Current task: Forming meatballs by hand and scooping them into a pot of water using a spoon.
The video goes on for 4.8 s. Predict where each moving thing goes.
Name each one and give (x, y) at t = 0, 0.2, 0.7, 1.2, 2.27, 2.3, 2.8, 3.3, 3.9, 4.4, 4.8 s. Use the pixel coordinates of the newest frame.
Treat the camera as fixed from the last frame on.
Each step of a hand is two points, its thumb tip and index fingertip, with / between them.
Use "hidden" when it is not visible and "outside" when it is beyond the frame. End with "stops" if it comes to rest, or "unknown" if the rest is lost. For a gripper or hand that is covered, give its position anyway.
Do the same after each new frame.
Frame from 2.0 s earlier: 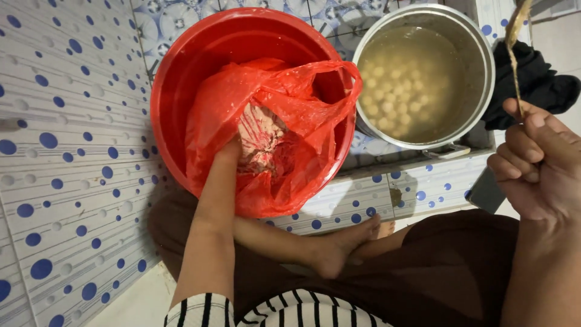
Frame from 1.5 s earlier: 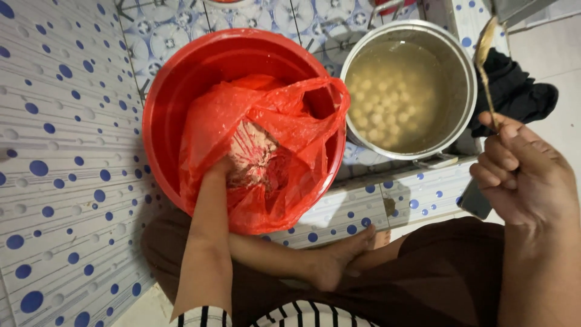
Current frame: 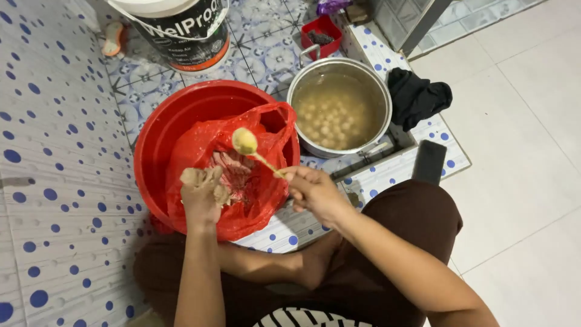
gold metal spoon: (257, 155) (252, 154) (238, 167) (244, 154) (241, 148) (241, 148) (242, 147) (241, 147) (227, 156) (223, 166) (252, 171)
handful of pale meat paste: (207, 183) (206, 184) (209, 188) (217, 180) (219, 183) (219, 183) (215, 181) (221, 179) (222, 179) (232, 188) (240, 179)
small pale meatball: hidden hidden hidden hidden hidden hidden hidden hidden hidden (221, 171) (237, 167)
left hand: (219, 176)/(200, 179) (172, 166)/(209, 182) (223, 178)/(212, 183) (224, 165)/(219, 158) (237, 169)/(228, 169) (236, 169)/(227, 172) (221, 159)/(221, 164) (236, 168)/(229, 172) (238, 168)/(231, 165) (243, 167)/(233, 172) (251, 174)/(249, 170)
right hand: (287, 176)/(277, 173) (283, 176)/(274, 170) (269, 185)/(261, 181) (273, 173)/(266, 167) (270, 166)/(261, 164) (270, 166)/(261, 164) (271, 166)/(263, 162) (270, 166)/(261, 162) (259, 175)/(251, 168) (254, 182)/(245, 176) (279, 182)/(275, 181)

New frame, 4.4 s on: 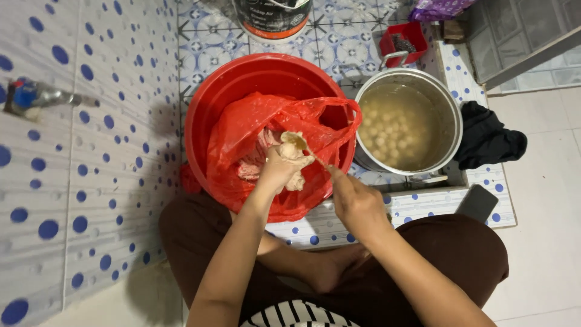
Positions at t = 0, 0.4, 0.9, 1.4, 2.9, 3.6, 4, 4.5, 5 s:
gold metal spoon: (309, 151) (321, 162) (443, 124) (453, 110) (411, 126) (396, 124) (409, 111) (348, 122) (332, 126)
handful of pale meat paste: (293, 171) (293, 161) (290, 159) (290, 157) (285, 157) (288, 157) (280, 151) (279, 148) (277, 146)
small pale meatball: (288, 150) (307, 153) (436, 116) hidden hidden hidden hidden hidden hidden
left hand: (311, 154)/(299, 155) (306, 160)/(304, 156) (303, 152)/(291, 158) (304, 150)/(291, 155) (301, 151)/(292, 150) (305, 155)/(301, 150) (292, 142)/(289, 146) (295, 149)/(291, 147) (294, 142)/(293, 139)
right hand: (335, 178)/(328, 169) (347, 183)/(340, 180) (452, 139)/(448, 138) (459, 132)/(454, 127) (419, 146)/(416, 144) (406, 141)/(403, 138) (419, 136)/(415, 133) (368, 148)/(363, 142) (351, 151)/(345, 147)

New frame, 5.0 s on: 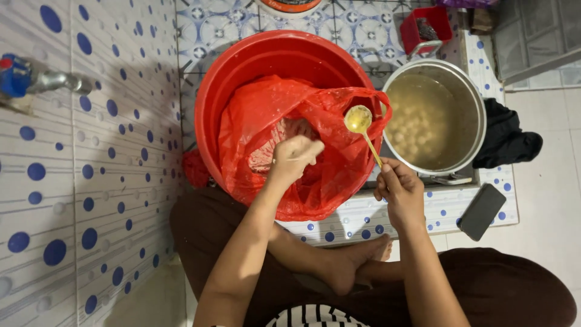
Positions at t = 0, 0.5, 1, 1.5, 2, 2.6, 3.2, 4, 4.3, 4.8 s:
gold metal spoon: (365, 134) (359, 138) (341, 139) (322, 143) (315, 156) (410, 132) (427, 126) (308, 188) (319, 185) (318, 179)
handful of pale meat paste: (298, 150) (294, 149) (292, 146) (294, 155) (288, 157) (292, 154) (294, 152) (290, 160) (302, 157) (296, 158)
small pale meatball: hidden hidden hidden (298, 146) (299, 149) (401, 120) hidden hidden hidden hidden
left hand: (317, 147)/(316, 142) (314, 148)/(303, 153) (321, 149)/(312, 138) (317, 154)/(308, 153) (310, 154)/(304, 155) (305, 153)/(302, 153) (309, 153)/(305, 156) (300, 140)/(289, 146) (322, 156)/(320, 155) (308, 150)/(312, 152)
right hand: (384, 166)/(377, 159) (380, 168)/(373, 162) (367, 170)/(360, 162) (350, 174)/(345, 165) (337, 183)/(331, 177) (424, 157)/(417, 156) (431, 157)/(428, 149) (337, 205)/(328, 200) (344, 202)/(335, 197) (334, 201)/(327, 190)

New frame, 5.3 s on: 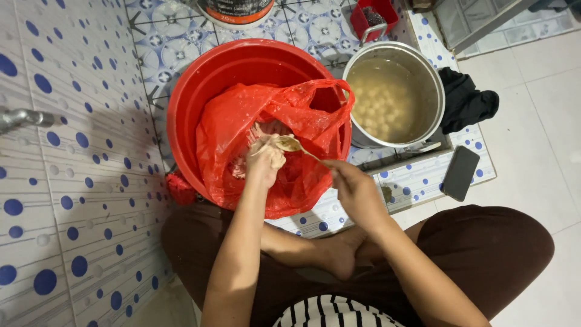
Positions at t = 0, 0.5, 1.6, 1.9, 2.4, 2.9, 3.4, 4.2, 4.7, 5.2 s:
gold metal spoon: (302, 151) (321, 137) (323, 127) (322, 127) (321, 127) (320, 127) (320, 127) (291, 130) (291, 147) (340, 130)
handful of pale meat paste: (269, 153) (267, 143) (269, 140) (266, 139) (267, 143) (267, 141) (268, 141) (273, 150) (273, 156) (275, 155)
small pale meatball: hidden hidden hidden hidden hidden hidden hidden (275, 143) (278, 143) (329, 118)
left hand: (274, 148)/(273, 135) (289, 139)/(277, 148) (294, 142)/(278, 143) (289, 139)/(282, 137) (288, 140)/(277, 148) (292, 140)/(283, 132) (289, 138)/(278, 141) (292, 142)/(283, 154) (295, 151)/(290, 151) (287, 154)/(284, 154)
right hand: (335, 172)/(322, 161) (355, 156)/(346, 148) (353, 146)/(344, 140) (352, 147)/(343, 140) (352, 147)/(343, 140) (351, 147)/(342, 140) (350, 147)/(341, 141) (327, 156)/(315, 145) (318, 171)/(308, 161) (368, 152)/(362, 157)

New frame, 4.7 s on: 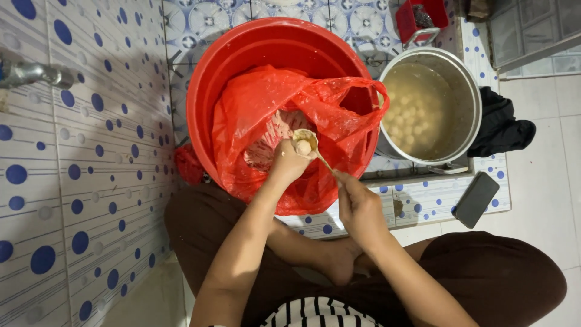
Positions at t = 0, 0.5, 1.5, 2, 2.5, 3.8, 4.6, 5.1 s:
gold metal spoon: (317, 153) (371, 142) (398, 145) (316, 177) (318, 177) (316, 180) (309, 172) (308, 183)
handful of pale meat paste: (290, 153) (292, 150) (296, 146) (296, 163) (291, 162) (289, 157) (289, 148) (289, 146)
small pale meatball: (303, 146) (361, 126) hidden hidden hidden hidden hidden hidden
left hand: (315, 151)/(309, 150) (306, 152)/(302, 151) (315, 149)/(303, 153) (302, 137)/(298, 148) (302, 134)/(290, 148) (287, 125)/(290, 138) (281, 122)/(288, 129) (275, 122)/(291, 127)
right hand: (341, 185)/(332, 172) (396, 173)/(388, 176) (406, 177)/(404, 169) (336, 201)/(329, 193) (335, 213)/(330, 195) (336, 208)/(328, 197) (329, 213)/(323, 195) (336, 215)/(322, 198)

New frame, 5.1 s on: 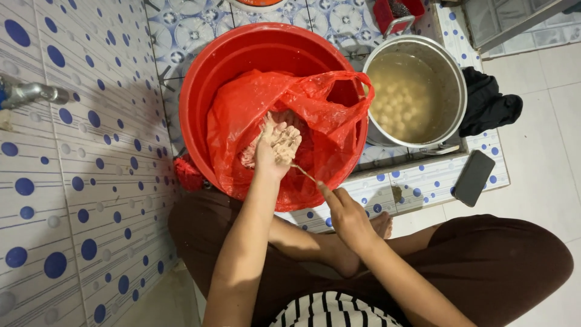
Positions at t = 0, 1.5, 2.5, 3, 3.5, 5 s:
gold metal spoon: (303, 172) hidden (502, 181) (415, 154) (377, 126) (339, 113)
handful of pale meat paste: (283, 144) (280, 143) (299, 144) (292, 144) (304, 129) (305, 126)
left hand: (267, 122)/(282, 125) (288, 128)/(289, 139) (313, 132)/(312, 138) (328, 156)/(313, 152) (329, 129)/(323, 120) (334, 125)/(321, 131)
right hand: (334, 198)/(318, 184) outside (516, 244)/(503, 238) (439, 218)/(429, 218) (400, 151)/(389, 159) (372, 139)/(364, 128)

